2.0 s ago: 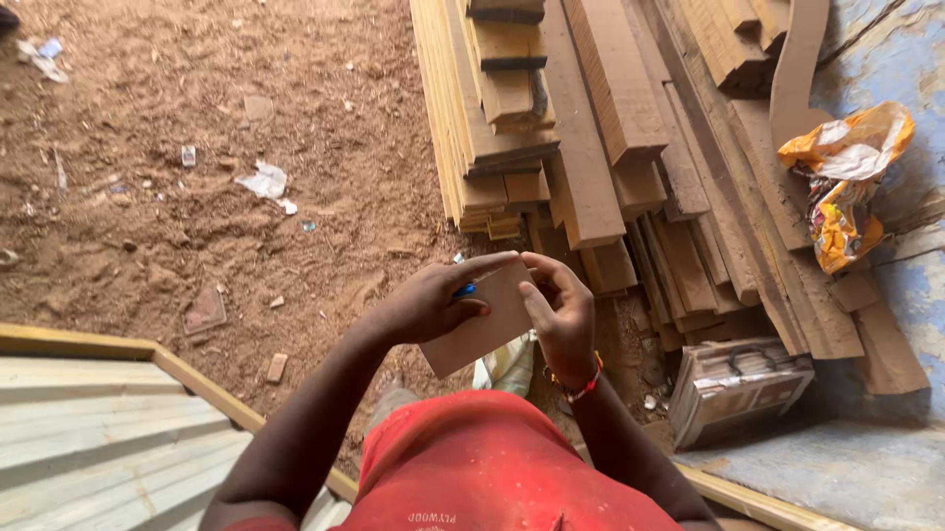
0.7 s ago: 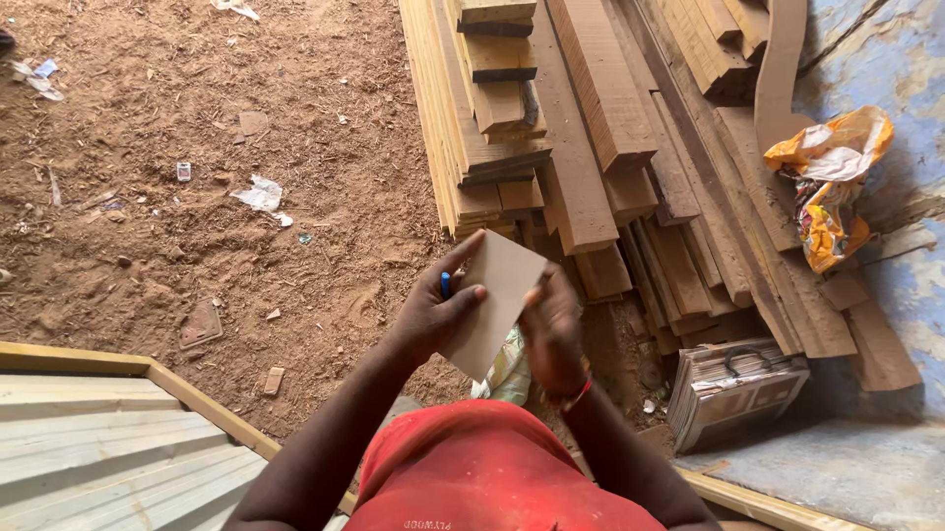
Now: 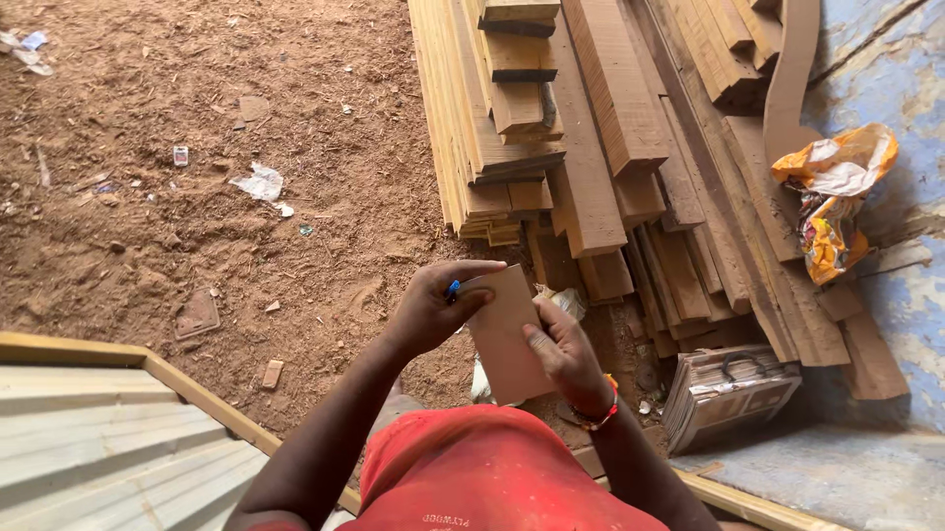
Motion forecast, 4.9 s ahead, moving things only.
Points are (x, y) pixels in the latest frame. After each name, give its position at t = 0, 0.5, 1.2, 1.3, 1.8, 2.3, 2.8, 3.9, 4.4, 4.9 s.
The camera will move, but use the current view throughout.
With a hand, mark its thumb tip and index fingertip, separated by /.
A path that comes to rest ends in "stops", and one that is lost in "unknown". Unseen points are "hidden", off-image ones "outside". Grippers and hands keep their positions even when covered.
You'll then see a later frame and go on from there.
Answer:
small rectangular laminate piece: (508, 335) (433, 290) (393, 186) (401, 145) (469, 11) outside outside outside outside outside
blue pen: (453, 291) (374, 242) (330, 147) (340, 111) outside outside outside outside stops
left hand: (490, 294)/(498, 267) (407, 252)/(421, 224) (363, 149)/(372, 122) (370, 118)/(379, 93) outside outside outside outside stops
right hand: (526, 326)/(513, 315) (455, 285)/(443, 271) (406, 165)/(398, 161) (410, 126)/(399, 125) outside outside outside outside outside outside

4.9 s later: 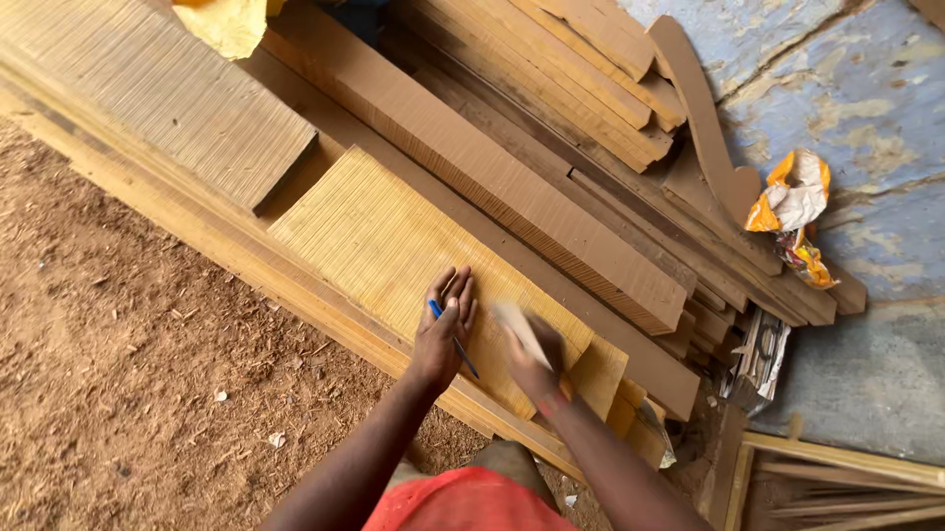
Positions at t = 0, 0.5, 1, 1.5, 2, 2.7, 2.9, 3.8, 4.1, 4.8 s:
small rectangular laminate piece: (523, 335) (527, 351) (538, 374) (612, 405) (807, 475) (759, 468) (661, 467) (543, 383) (545, 388) (591, 353)
blue pen: (452, 336) (448, 336) (449, 340) (455, 344) (712, 488) (664, 471) (591, 427) (435, 398) (426, 395) (476, 330)
left hand: (452, 299)/(449, 268) (446, 300)/(441, 270) (446, 301)/(440, 271) (469, 313)/(462, 284) (736, 482)/(750, 432) (676, 467)/(693, 444) (602, 424)/(613, 424) (480, 409)/(523, 381) (485, 409)/(523, 378) (537, 361)/(560, 338)
right hand: (509, 327)/(508, 320) (514, 342)/(509, 331) (520, 356)/(515, 345) (584, 408)/(582, 395) (742, 438)/(725, 415) (695, 452)/(674, 413) (657, 454)/(625, 420) (538, 423)/(552, 362) (541, 422)/(550, 363) (576, 385)/(586, 335)

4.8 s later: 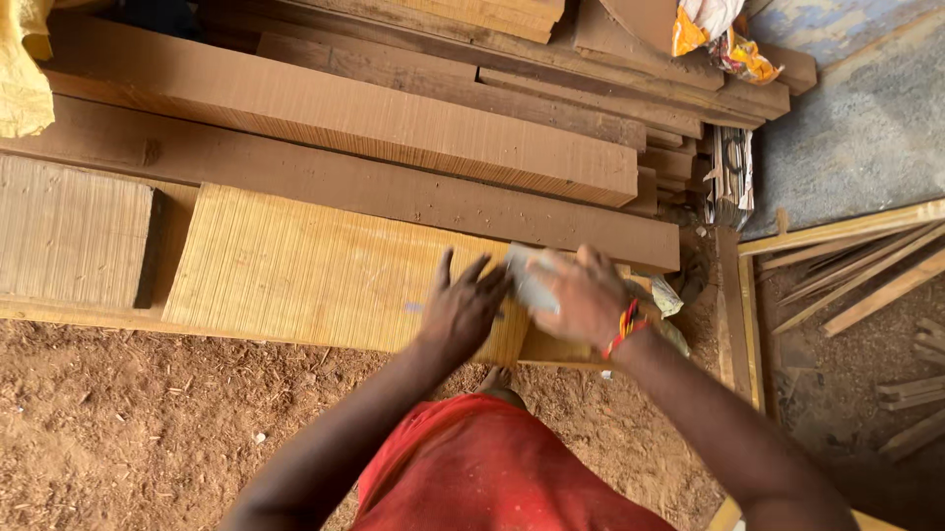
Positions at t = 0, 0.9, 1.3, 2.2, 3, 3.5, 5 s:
small rectangular laminate piece: (540, 280) (530, 332) (535, 327) (669, 397) (701, 418) (536, 337) (540, 320)
blue pen: (421, 308) (402, 365) (407, 346) (602, 388) (655, 406) (494, 313) (405, 343)
left hand: (492, 310)/(506, 278) (477, 360)/(500, 322) (482, 355)/(506, 317) (648, 378)/(691, 338) (685, 408)/(737, 362) (514, 313)/(511, 292) (476, 349)/(501, 314)
right hand: (536, 318)/(528, 265) (535, 363)/(523, 309) (540, 360)/(525, 302) (701, 380)/(604, 339) (730, 393)/(636, 350) (521, 371)/(538, 302) (520, 350)/(509, 308)

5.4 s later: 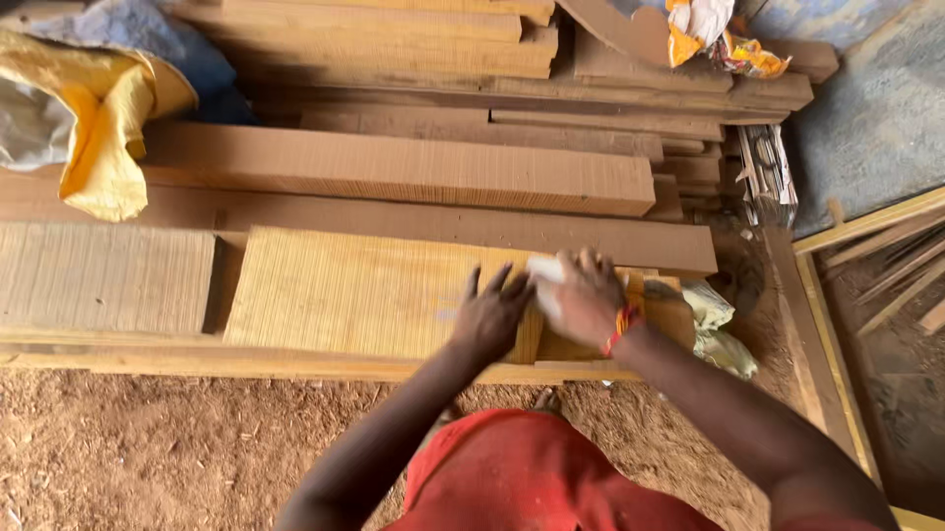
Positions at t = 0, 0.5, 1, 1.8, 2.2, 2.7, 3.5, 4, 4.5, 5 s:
small rectangular laminate piece: (558, 286) (574, 265) (583, 239) (631, 359) (633, 373) (651, 338) (521, 277) (413, 261) (516, 303) (301, 207)
blue pen: (447, 316) (460, 283) (473, 248) (528, 308) (575, 294) (552, 308) (366, 285) (343, 321) (330, 328) (330, 335)
left hand: (511, 314)/(529, 282) (521, 290)/(543, 264) (540, 256)/(567, 237) (590, 327)/(584, 327) (632, 327)/(615, 334) (581, 304)/(624, 278) (382, 278)/(395, 261) (343, 297)/(345, 274) (329, 301)/(330, 274) (316, 299)/(311, 284)
right hand: (543, 303)/(532, 274) (555, 293)/(548, 259) (559, 265)/(567, 229) (679, 339)/(570, 336) (672, 365)/(578, 348) (700, 310)/(599, 306) (538, 287)/(525, 267) (408, 262)/(400, 257) (504, 298)/(497, 278) (296, 202)/(304, 187)

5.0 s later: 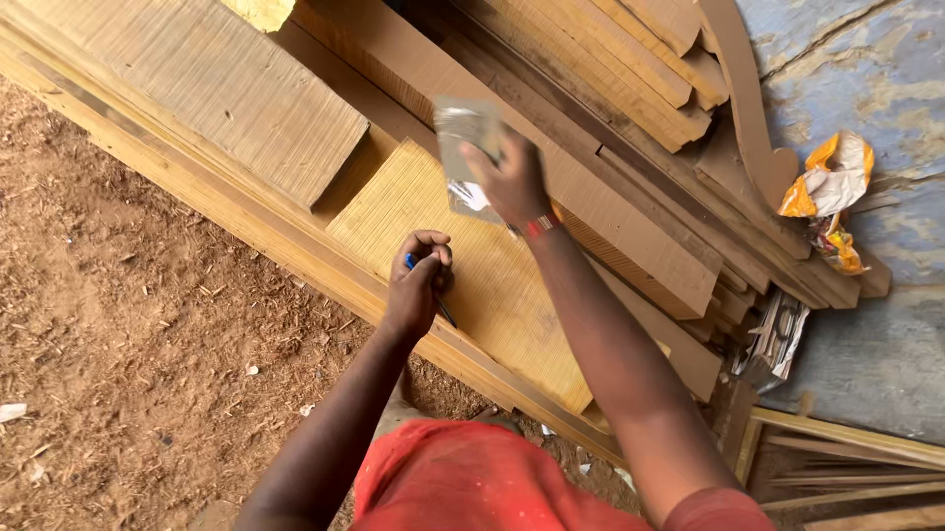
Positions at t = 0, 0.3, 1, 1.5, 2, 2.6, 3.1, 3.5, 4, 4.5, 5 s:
small rectangular laminate piece: (472, 159) (532, 251) (545, 329) (554, 331) (504, 157) (620, 392) (579, 349) (439, 200) (539, 306) (442, 166) (558, 362)
blue pen: (428, 291) (447, 275) (449, 255) (439, 276) (429, 285) (504, 340) (565, 386) (443, 269) (492, 351) (464, 350) (451, 388)
left hand: (435, 251)/(440, 235) (470, 262)/(476, 241) (462, 246)/(471, 232) (451, 242)/(445, 214) (439, 239)/(443, 221) (570, 352)/(568, 347) (571, 378)/(554, 329) (469, 257)/(455, 215) (491, 350)/(494, 298) (465, 354)/(463, 307) (528, 386)/(541, 339)
right hand: (473, 153)/(486, 143) (508, 260)/(511, 238) (528, 326)/(530, 320) (537, 331)/(539, 327) (479, 205)/(482, 197) (656, 405)/(669, 355) (583, 357)/(578, 338) (456, 209)/(459, 205) (548, 313)/(547, 297) (464, 188)/(466, 168) (553, 357)/(545, 309)

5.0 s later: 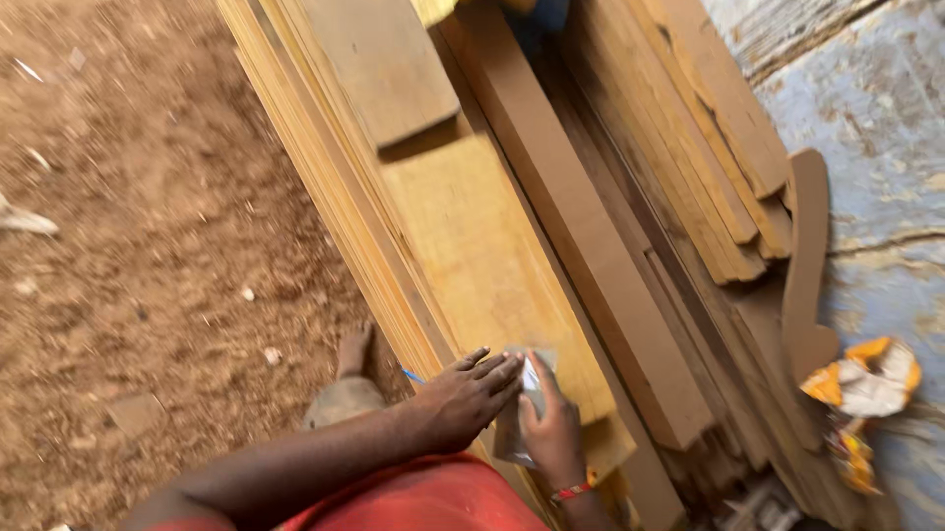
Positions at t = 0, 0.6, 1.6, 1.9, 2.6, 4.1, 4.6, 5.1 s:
small rectangular laminate piece: (527, 406) (555, 218) (527, 342) (529, 320) (545, 407) (573, 311) (551, 399) (589, 367)
blue pen: (418, 379) (453, 225) (411, 328) (417, 320) (411, 372) (471, 292) (438, 372) (515, 314)
left hand: (489, 414)/(521, 374) (524, 242)/(539, 210) (483, 345)/(513, 317) (496, 336)/(514, 308) (473, 383)/(512, 362) (537, 321)/(562, 292) (512, 399)/(544, 370) (544, 321)/(550, 290)
right hand: (524, 401)/(537, 352) (550, 217)/(546, 189) (517, 326)/(524, 308) (521, 314)/(524, 298) (535, 389)/(533, 335) (558, 335)/(571, 281) (544, 406)/(549, 354) (613, 335)/(582, 306)

